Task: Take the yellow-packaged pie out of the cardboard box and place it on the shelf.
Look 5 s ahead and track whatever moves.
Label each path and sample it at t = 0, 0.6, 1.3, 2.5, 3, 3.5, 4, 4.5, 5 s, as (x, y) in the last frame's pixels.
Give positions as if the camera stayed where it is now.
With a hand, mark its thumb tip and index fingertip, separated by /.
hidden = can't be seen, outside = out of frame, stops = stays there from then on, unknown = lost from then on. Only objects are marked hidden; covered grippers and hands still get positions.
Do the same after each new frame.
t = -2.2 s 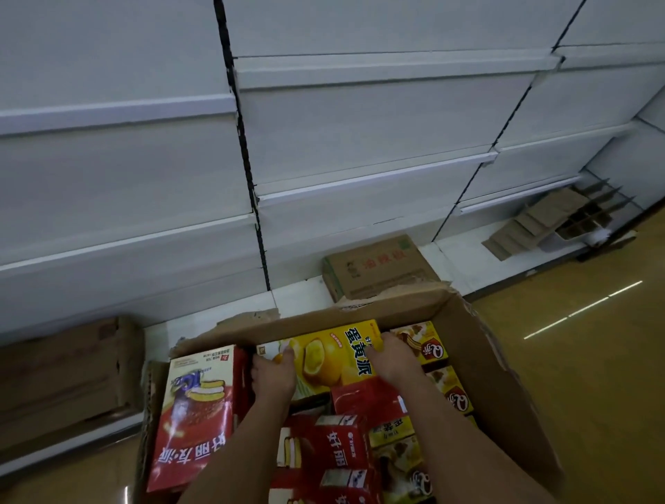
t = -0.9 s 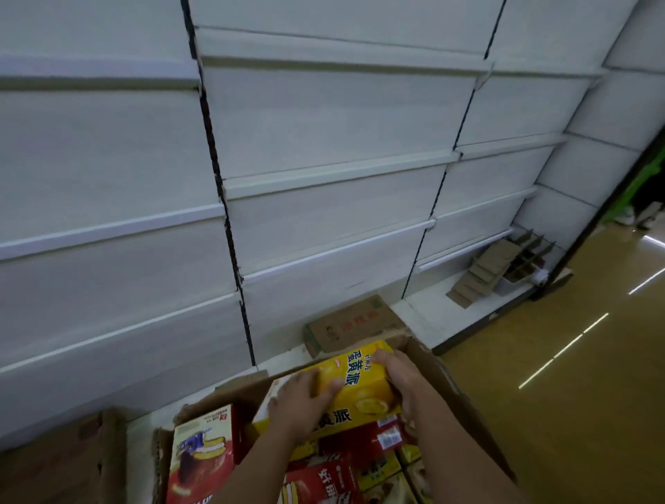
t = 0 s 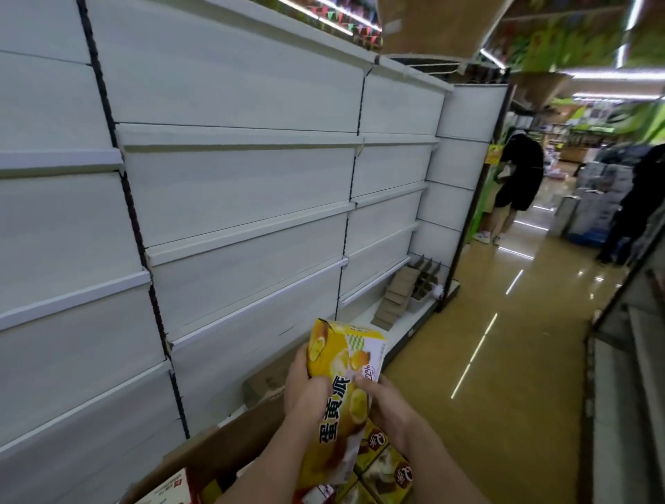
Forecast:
yellow egg-yolk pie box: (339, 400) (459, 430) outside hidden hidden outside outside outside outside
left hand: (325, 388)/(313, 343) (414, 398)/(353, 390) (587, 477)/(579, 501) outside outside outside outside outside outside
right hand: (348, 371)/(351, 369) (483, 434)/(482, 422) outside unknown

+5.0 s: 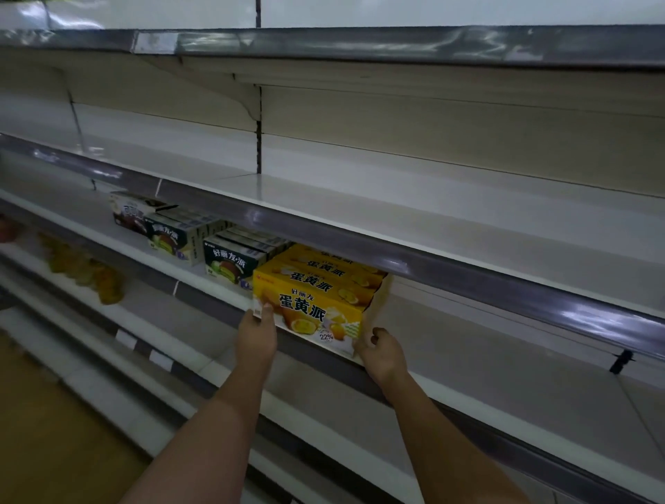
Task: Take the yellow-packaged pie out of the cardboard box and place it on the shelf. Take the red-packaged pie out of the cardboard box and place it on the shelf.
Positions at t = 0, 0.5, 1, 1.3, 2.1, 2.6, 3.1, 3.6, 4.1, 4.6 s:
left hand: (263, 304)/(262, 314) (226, 393)/(244, 406) outside outside unknown
right hand: (355, 337)/(368, 332) (317, 373)/(324, 357) (215, 449)/(229, 432) outside unknown

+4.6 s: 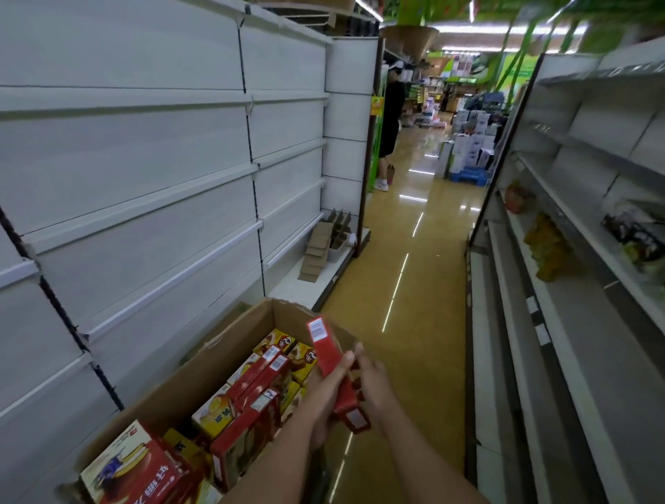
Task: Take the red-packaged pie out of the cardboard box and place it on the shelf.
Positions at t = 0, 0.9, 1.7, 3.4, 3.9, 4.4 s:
red chocolate pie box: (338, 374) (455, 501) outside outside outside hidden
left hand: (360, 359)/(349, 358) (447, 489)/(467, 477) outside outside outside outside
right hand: (351, 347)/(336, 361) outside/(505, 487) outside outside outside outside

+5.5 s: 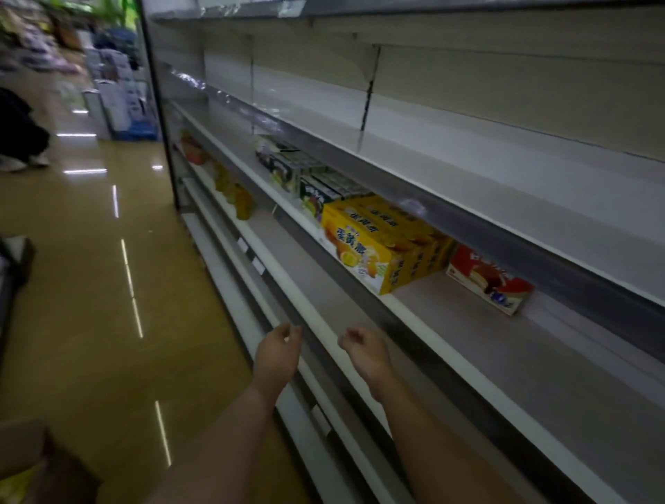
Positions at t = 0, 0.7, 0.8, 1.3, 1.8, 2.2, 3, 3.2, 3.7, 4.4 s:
red chocolate pie box: hidden outside outside outside outside outside outside outside outside (196, 493)
left hand: (296, 325)/(299, 327) outside outside outside outside outside outside outside outside outside/(142, 476)
right hand: (339, 339)/(345, 331) (191, 483)/(198, 454) outside/(164, 490) outside outside outside outside outside outside (253, 446)/(271, 408)

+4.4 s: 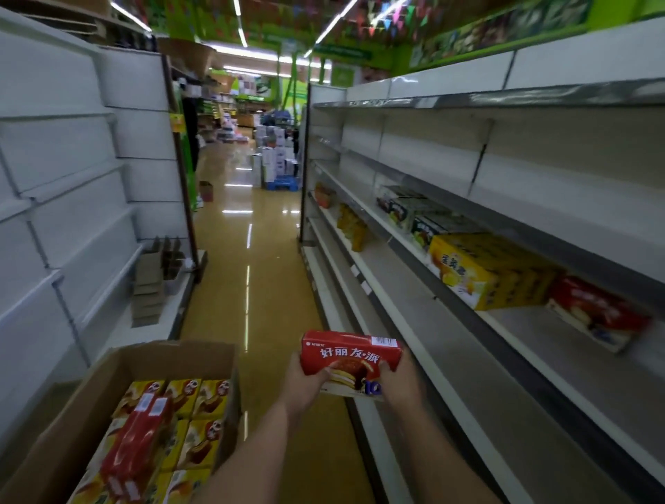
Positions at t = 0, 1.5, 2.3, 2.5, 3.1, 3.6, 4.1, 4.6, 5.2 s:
red chocolate pie box: (350, 365) (571, 341) (568, 312) (571, 311) (580, 309) (579, 315) (573, 310) (585, 314) (585, 314)
left hand: (332, 370)/(319, 354) (541, 337)/(538, 317) (552, 307)/(551, 291) (560, 309)/(555, 291) (567, 313)/(568, 292) (567, 309)/(565, 303) (553, 305)/(549, 310) (477, 300)/(482, 312) (333, 336)/(339, 354)
right hand: (380, 359)/(390, 346) (610, 357)/(630, 365) (595, 331)/(610, 342) (598, 331)/(615, 341) (597, 321)/(618, 333) (601, 331)/(612, 338) (596, 339)/(587, 342) (511, 320)/(515, 319) (392, 346)/(396, 341)

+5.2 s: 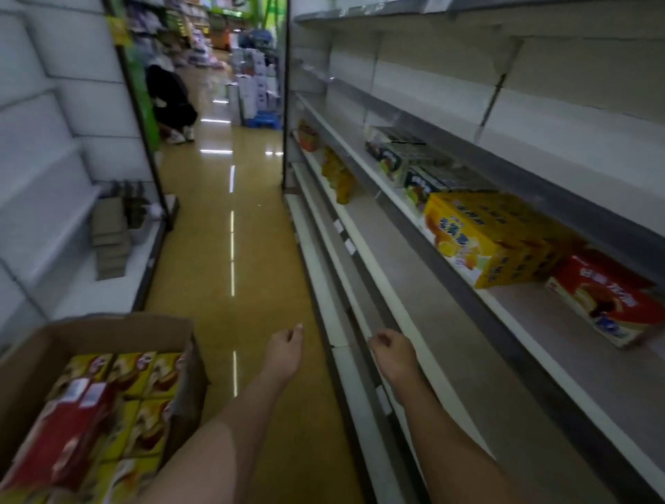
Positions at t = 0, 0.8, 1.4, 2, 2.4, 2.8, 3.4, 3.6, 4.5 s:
red chocolate pie box: hidden outside outside outside outside outside outside outside (274, 366)
left hand: (298, 323)/(305, 346) outside outside outside outside outside outside outside (244, 357)/(231, 340)
right hand: (371, 337)/(376, 328) (126, 458)/(133, 444) outside outside outside outside outside (0, 465)/(21, 438) (303, 334)/(315, 330)

